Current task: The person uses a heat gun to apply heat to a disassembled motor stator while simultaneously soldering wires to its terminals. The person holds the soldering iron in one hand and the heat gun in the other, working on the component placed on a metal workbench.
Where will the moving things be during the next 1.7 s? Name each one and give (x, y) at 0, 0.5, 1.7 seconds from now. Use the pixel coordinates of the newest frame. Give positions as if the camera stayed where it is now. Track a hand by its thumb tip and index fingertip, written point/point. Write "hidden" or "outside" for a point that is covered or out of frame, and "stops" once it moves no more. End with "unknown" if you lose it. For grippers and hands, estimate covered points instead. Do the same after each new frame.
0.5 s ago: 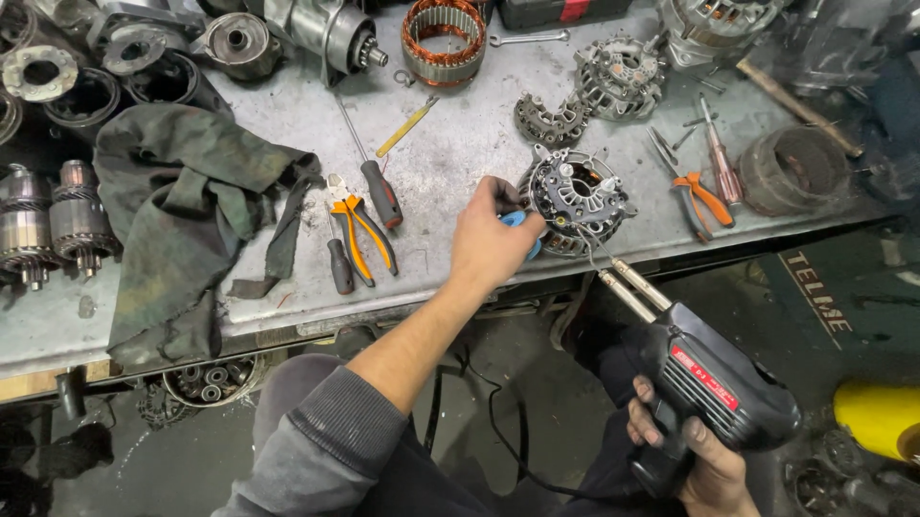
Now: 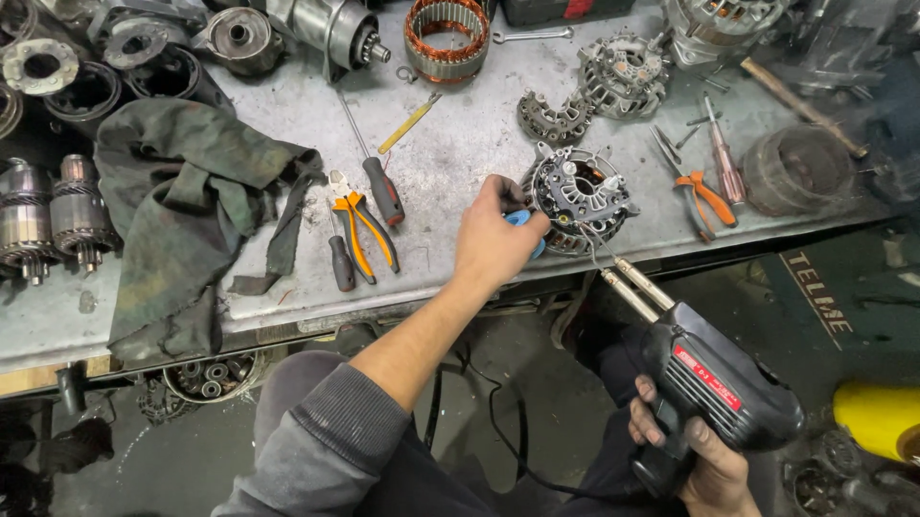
black soldering gun with red label: (706, 379) (722, 381) (741, 383)
blue spool of solder wire: (528, 230) (498, 210) (474, 184)
left hand: (539, 216)/(516, 199) (496, 177)/(498, 187) (481, 214)/(468, 152)
right hand: (698, 420)/(665, 360) (716, 431)/(662, 361) (735, 420)/(695, 353)

